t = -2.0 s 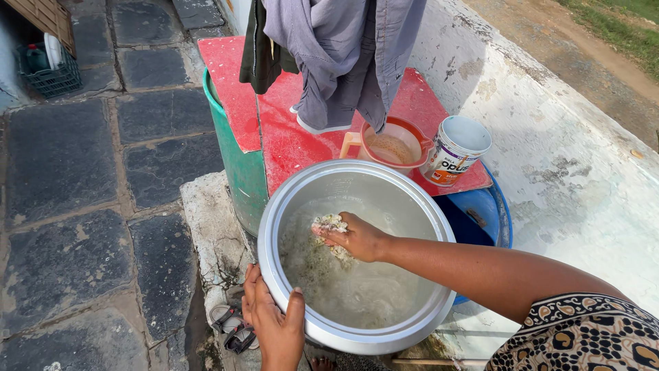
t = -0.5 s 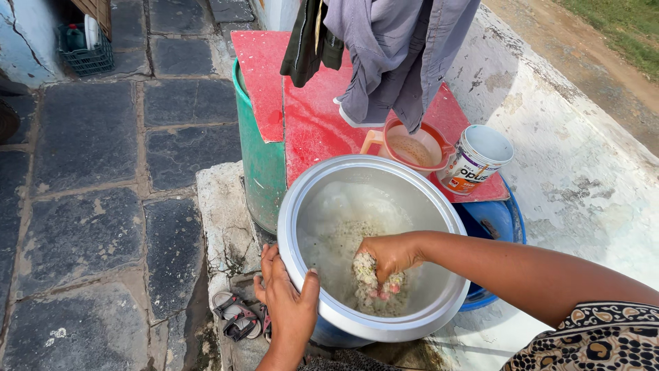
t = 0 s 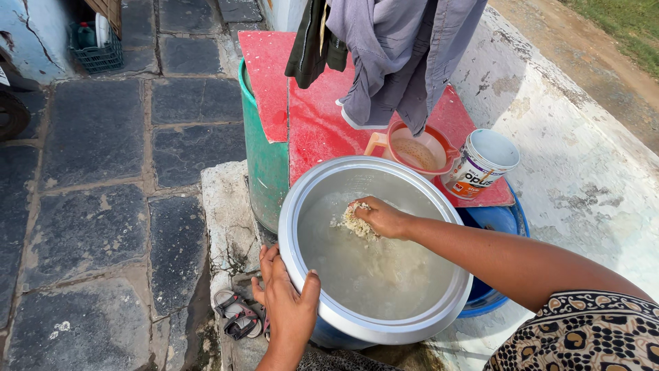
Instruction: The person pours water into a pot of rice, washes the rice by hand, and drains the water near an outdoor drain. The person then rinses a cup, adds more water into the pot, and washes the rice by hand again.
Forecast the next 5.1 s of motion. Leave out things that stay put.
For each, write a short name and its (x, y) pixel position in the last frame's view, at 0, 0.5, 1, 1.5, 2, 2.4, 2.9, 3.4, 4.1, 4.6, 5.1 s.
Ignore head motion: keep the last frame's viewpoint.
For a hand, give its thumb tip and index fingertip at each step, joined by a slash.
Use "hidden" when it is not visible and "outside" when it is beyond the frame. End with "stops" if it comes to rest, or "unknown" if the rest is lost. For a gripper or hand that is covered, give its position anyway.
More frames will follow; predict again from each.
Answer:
right hand: (357, 212)/(353, 210) (340, 230)/(338, 225) (352, 296)/(347, 304) (335, 226)/(338, 237) (343, 214)/(338, 214) (328, 261)/(326, 264) (356, 277)/(353, 272) (360, 205)/(355, 208) (358, 280)/(359, 279) (346, 253)/(342, 249) (361, 212)/(356, 204)

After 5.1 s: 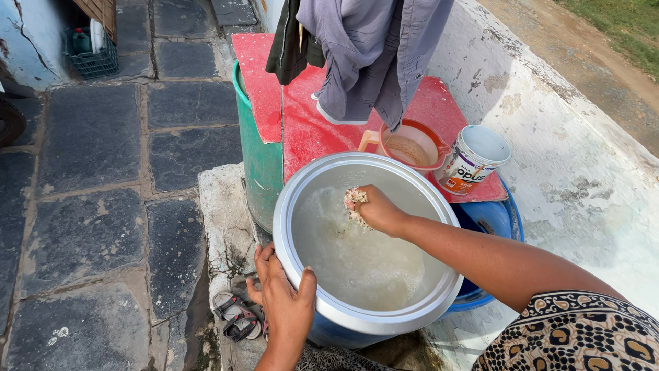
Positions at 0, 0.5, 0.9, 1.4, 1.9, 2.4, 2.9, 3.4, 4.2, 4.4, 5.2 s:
silver metal rice pot: (368, 243) (366, 239) (363, 241) (368, 243) (368, 242) (364, 242) (367, 244) (365, 245) (368, 240) (365, 239) (357, 234)
left hand: (310, 272)/(289, 253) (310, 273)/(286, 250) (309, 273)/(281, 247) (310, 274)/(286, 252) (311, 274)/(284, 251) (308, 274)/(281, 250) (309, 274)/(281, 247) (308, 274)/(278, 249) (310, 271)/(283, 246) (310, 269)/(283, 245) (301, 262)/(270, 239)
right hand: (354, 206)/(350, 198) (366, 223)/(368, 222) (358, 289)/(355, 291) (323, 232)/(331, 238) (323, 235)/(313, 207) (331, 258)/(331, 241) (324, 246)/(305, 241) (321, 226)/(293, 220) (398, 188)/(389, 171) (436, 236)/(437, 230) (305, 251)/(295, 228)

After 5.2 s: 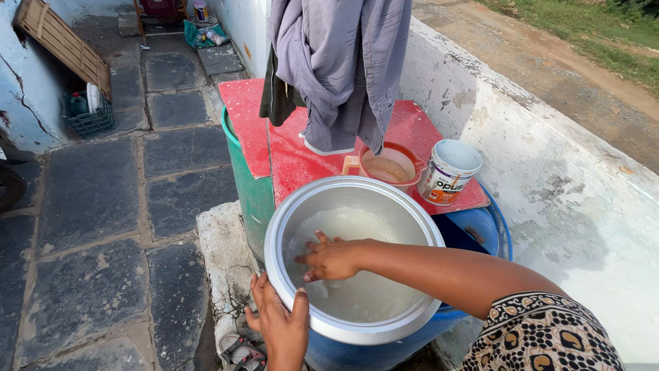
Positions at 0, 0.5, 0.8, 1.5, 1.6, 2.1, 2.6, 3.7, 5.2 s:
silver metal rice pot: (354, 260) (370, 257) (383, 264) outside outside outside outside outside outside
left hand: (303, 292)/(273, 273) (317, 283)/(291, 264) (307, 247)/(299, 227) (333, 342)/(326, 316) outside/(339, 354) outside outside outside outside
right hand: (306, 282)/(296, 261) (407, 277)/(398, 250) (460, 271)/(484, 248) outside outside outside outside outside outside

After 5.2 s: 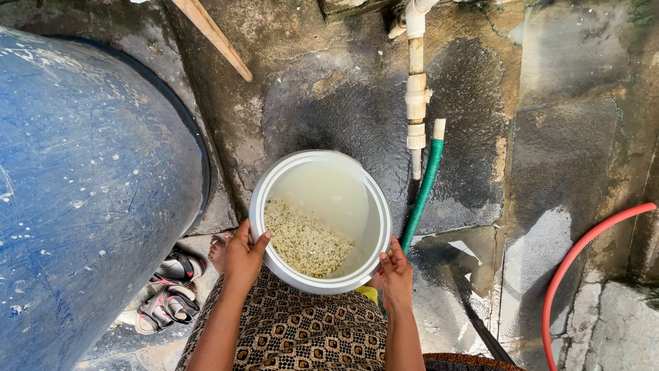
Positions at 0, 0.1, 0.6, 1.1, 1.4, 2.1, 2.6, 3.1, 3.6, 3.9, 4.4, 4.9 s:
left hand: (269, 234)/(252, 220) (269, 234)/(253, 219) (269, 229)/(259, 214) (269, 229)/(258, 212) (267, 228)/(255, 212) (269, 230)/(252, 204) (269, 229)/(250, 206) (270, 232)/(251, 209) (270, 230)/(252, 207) (269, 230)/(252, 207) (270, 232)/(253, 210) (271, 234)/(254, 213)

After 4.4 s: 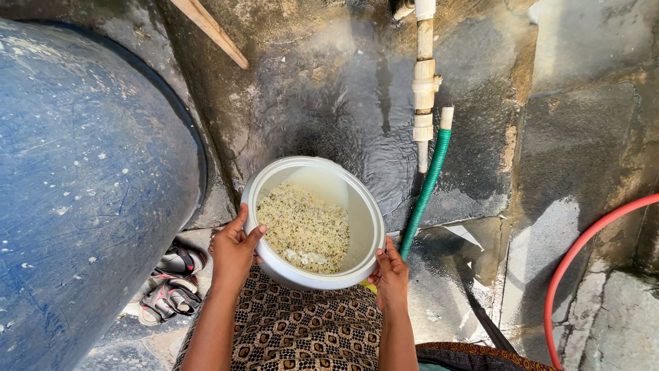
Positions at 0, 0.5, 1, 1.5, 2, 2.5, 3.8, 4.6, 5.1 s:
silver metal rice pot: (313, 224) (317, 227) (319, 224) (330, 280) outside hidden hidden hidden hidden
left hand: (265, 230)/(246, 207) (266, 232)/(248, 210) (266, 238)/(242, 213) (267, 287)/(243, 251) outside unknown
right hand: (379, 251)/(384, 238) (382, 253)/(387, 238) (382, 251)/(385, 236) (404, 316)/(413, 294) (442, 364)/(441, 317) unknown

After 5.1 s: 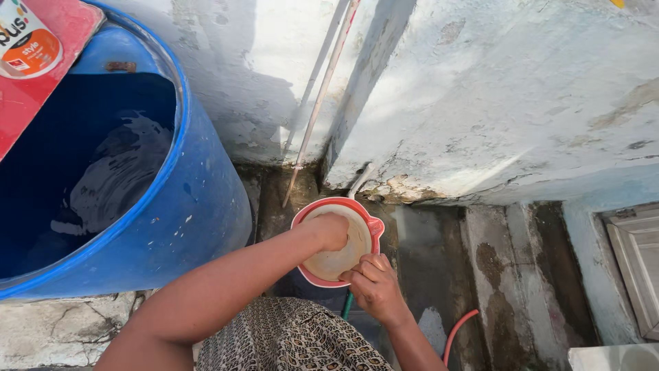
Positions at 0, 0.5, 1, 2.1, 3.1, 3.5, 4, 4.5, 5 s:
red plastic mug with handle: (335, 242) (362, 261) (370, 263) (341, 261) (338, 257) (341, 258) (337, 259) (329, 249) (302, 245)
left hand: (340, 235)/(338, 235) (382, 196)/(387, 212) (354, 261)/(353, 244) (320, 256)/(322, 237) (318, 251)/(318, 233) (319, 255)/(320, 235) (315, 254)/(319, 233) (303, 250)/(309, 233) (312, 242)/(319, 242)
right hand: (348, 282)/(342, 275) (369, 301)/(367, 292) (379, 301)/(377, 291) (348, 300)/(334, 278) (383, 267)/(384, 240) (339, 287)/(323, 276) (354, 261)/(348, 254) (344, 272)/(335, 260) (324, 273)/(317, 270)

